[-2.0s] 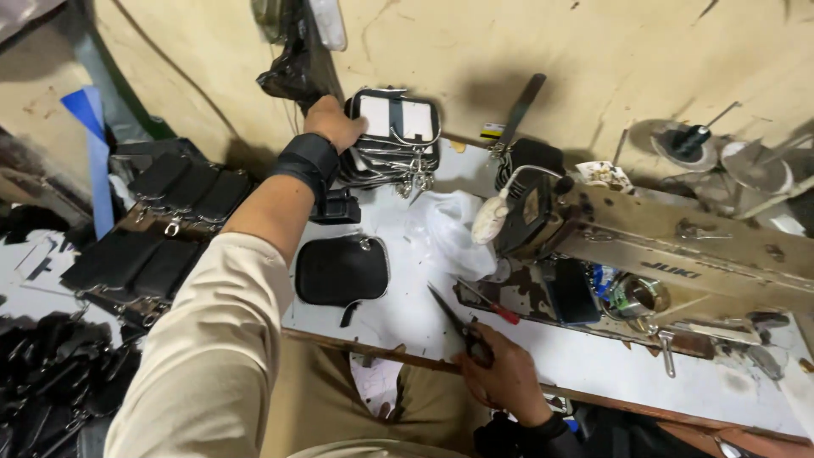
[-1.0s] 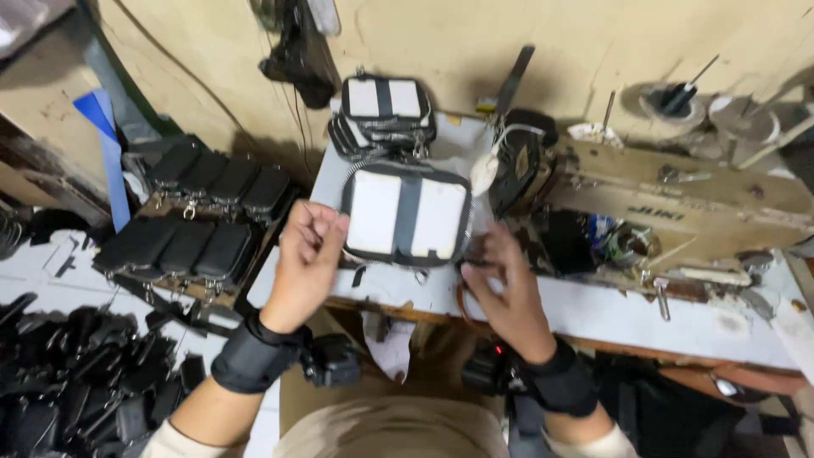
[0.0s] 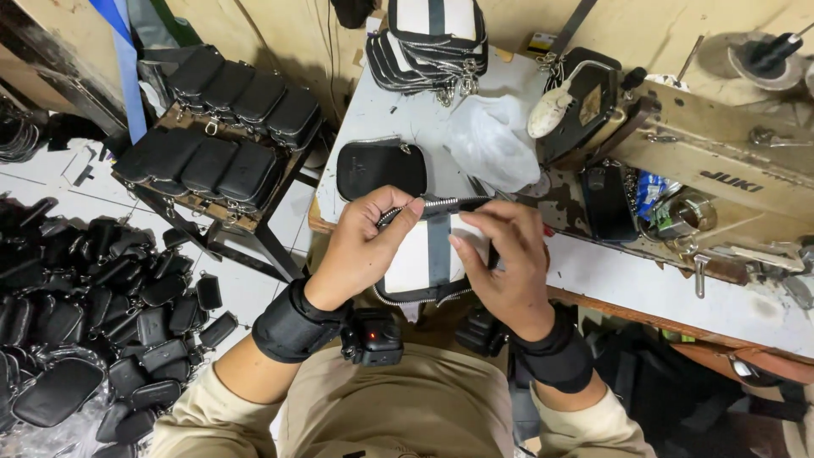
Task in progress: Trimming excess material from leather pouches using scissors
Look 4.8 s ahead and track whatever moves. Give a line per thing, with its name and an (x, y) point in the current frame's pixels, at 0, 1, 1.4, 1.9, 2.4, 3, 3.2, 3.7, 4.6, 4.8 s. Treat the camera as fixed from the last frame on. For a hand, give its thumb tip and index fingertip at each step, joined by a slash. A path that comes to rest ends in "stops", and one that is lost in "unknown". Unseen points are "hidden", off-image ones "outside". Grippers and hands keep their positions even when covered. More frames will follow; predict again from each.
black zip pouch with white striped lining: (430, 252) (421, 260) (418, 261) (419, 262) (419, 263) (421, 261) (432, 255) (433, 225) (440, 209) (440, 208)
left hand: (419, 204)/(424, 213) (426, 221)/(430, 231) (427, 222)/(427, 232) (426, 223)/(429, 233) (428, 222)/(431, 237) (422, 220)/(426, 235) (420, 216)/(424, 228) (399, 233)/(407, 229) (386, 224)/(405, 234) (386, 228)/(403, 235)
right hand: (456, 238)/(464, 215) (448, 232)/(447, 226) (448, 231)/(444, 229) (447, 235)/(445, 230) (445, 233)/(441, 229) (451, 231)/(449, 226) (474, 223)/(491, 198) (487, 236)/(483, 238) (486, 245)/(480, 253) (484, 245)/(480, 257)

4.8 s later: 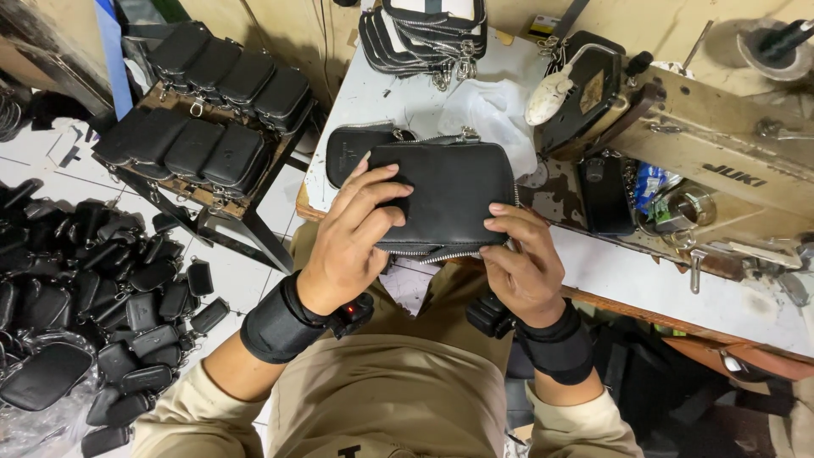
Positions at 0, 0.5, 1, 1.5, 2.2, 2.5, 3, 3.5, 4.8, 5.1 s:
black zip pouch with white striped lining: (440, 197) (432, 243) (426, 261) (424, 265) (425, 269) (426, 269) (426, 271) (429, 214) (435, 187) (435, 192)
left hand: (383, 219)/(401, 226) (416, 227)/(424, 225) (418, 211)/(432, 223) (419, 213)/(431, 230) (416, 208)/(429, 226) (416, 211)/(430, 226) (418, 210)/(428, 226) (390, 167)/(403, 159) (422, 207)/(424, 207) (425, 212)/(428, 217)
right hand: (484, 237)/(480, 249) (483, 222)/(494, 215) (457, 227)/(456, 218) (457, 223)/(453, 220) (461, 226)/(458, 217) (463, 226)/(461, 222) (461, 226)/(457, 221) (497, 208)/(520, 186) (445, 243)/(437, 240) (440, 244)/(442, 245)

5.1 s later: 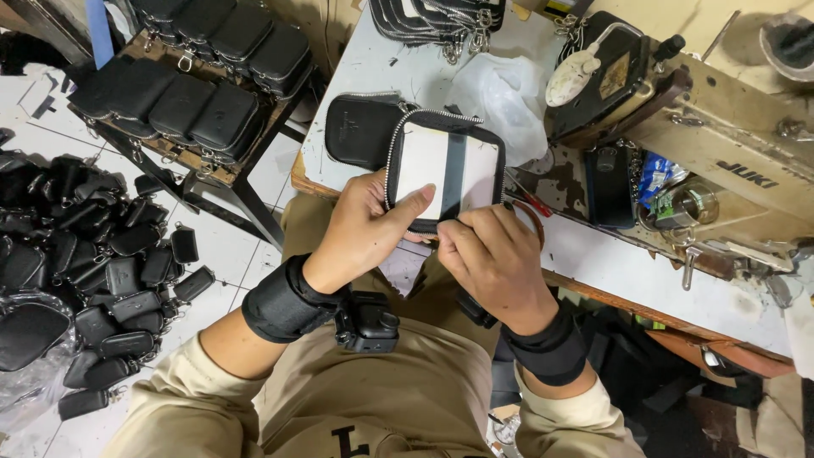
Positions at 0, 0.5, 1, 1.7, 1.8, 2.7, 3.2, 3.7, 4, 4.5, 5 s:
black zip pouch with white striped lining: (444, 173) (423, 177) (423, 215) (429, 212) (425, 208) (418, 206) (436, 164) (398, 180) (412, 187) (375, 150) (375, 126)
left hand: (432, 193)/(434, 199) (421, 186)/(395, 124) (438, 210)/(433, 206) (422, 174)/(416, 192) (414, 168)/(409, 188) (376, 152)/(390, 148) (354, 144)/(360, 132) (344, 135)/(372, 163) (378, 177)/(376, 152) (347, 132)/(335, 134) (343, 104)/(336, 113)
right hand: (445, 228)/(447, 229) (446, 229)/(443, 217) (452, 228)/(452, 227) (476, 214)/(475, 189) (476, 229)/(478, 194) (476, 218)/(474, 207) (483, 197)/(484, 185) (442, 213)/(439, 203) (464, 202)/(464, 187) (477, 199)/(485, 180) (461, 220)/(463, 204)

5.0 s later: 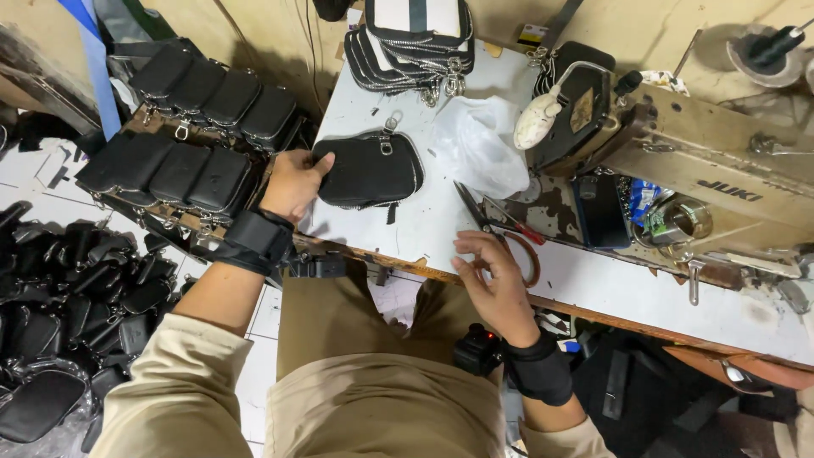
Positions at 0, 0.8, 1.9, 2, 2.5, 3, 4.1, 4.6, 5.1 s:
black zip pouch with white striped lining: (368, 170) (372, 160) (380, 144) (373, 151) stops
black zip pouch with white striped lining: (418, 17) (418, 17) (418, 17) (418, 17) (418, 17) (418, 17) outside (458, 122) (466, 187)
left hand: (334, 154)/(329, 162) (337, 146)/(336, 151) (379, 157)/(367, 107) (375, 150)/(359, 110) (387, 131)/(378, 114) (368, 85)/(360, 96) outside (395, 148)/(392, 124) (454, 272)/(366, 149)
right hand: (454, 261)/(454, 245) (426, 263)/(430, 242) (429, 261)/(431, 248) (429, 263)/(431, 248) (431, 257)/(433, 247) (433, 254)/(433, 244) (437, 256)/(434, 247) (491, 233)/(490, 210) (493, 242)/(539, 202)

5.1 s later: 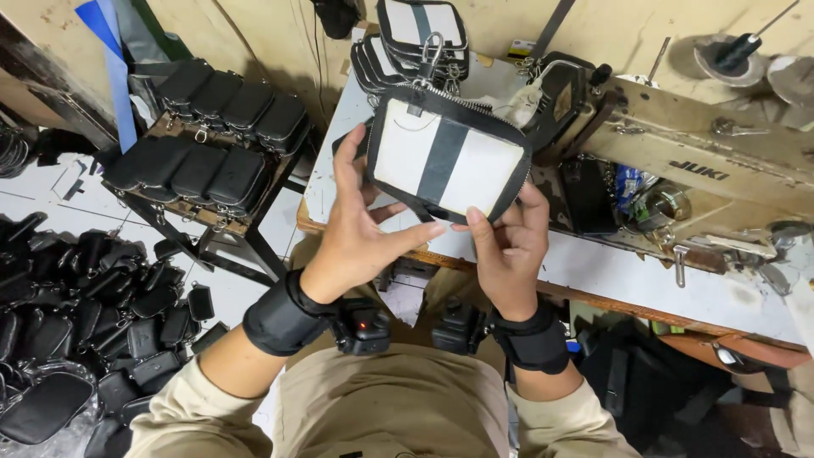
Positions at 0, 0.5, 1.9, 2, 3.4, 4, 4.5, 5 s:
black zip pouch with white striped lining: (446, 159) (450, 152) (427, 161) (421, 168) (405, 196) (410, 202) (419, 179) (421, 181)
left hand: (437, 234)/(359, 129) (413, 227)/(405, 162) (415, 216)/(421, 176) (414, 216)/(423, 183) (415, 224)/(418, 208) (414, 222)/(415, 208) (397, 211)/(394, 192) (426, 242)/(410, 213)
right hand: (475, 213)/(514, 176) (481, 207)/(511, 173) (448, 215)/(442, 211) (448, 214)/(441, 211) (438, 227)/(433, 223) (455, 216)/(448, 212) (434, 238)/(443, 220) (439, 222)/(433, 216)

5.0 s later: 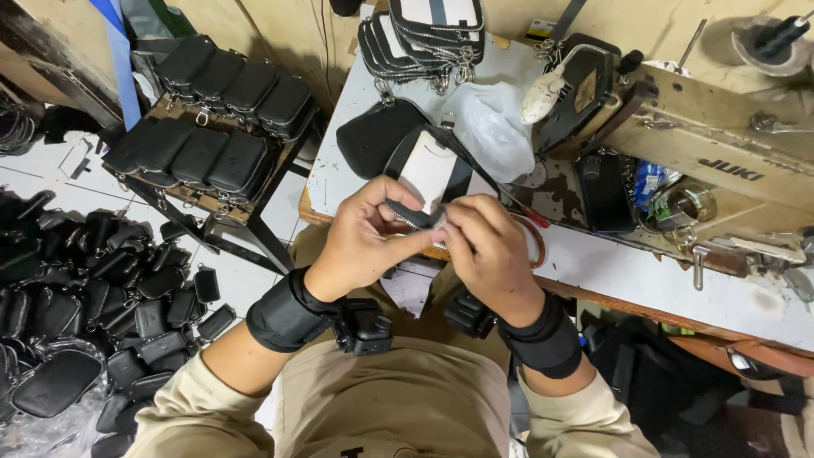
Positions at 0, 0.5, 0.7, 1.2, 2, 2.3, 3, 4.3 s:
black zip pouch with white striped lining: (430, 176) (437, 159) (436, 158) (424, 160) (429, 160) (421, 164) (412, 168) (406, 176)
left hand: (433, 240)/(417, 208) (412, 200)/(400, 188) (416, 205)/(402, 194) (415, 198)/(400, 187) (411, 197)/(395, 186) (415, 199)/(397, 191) (415, 200)/(396, 193) (410, 197)/(394, 186)

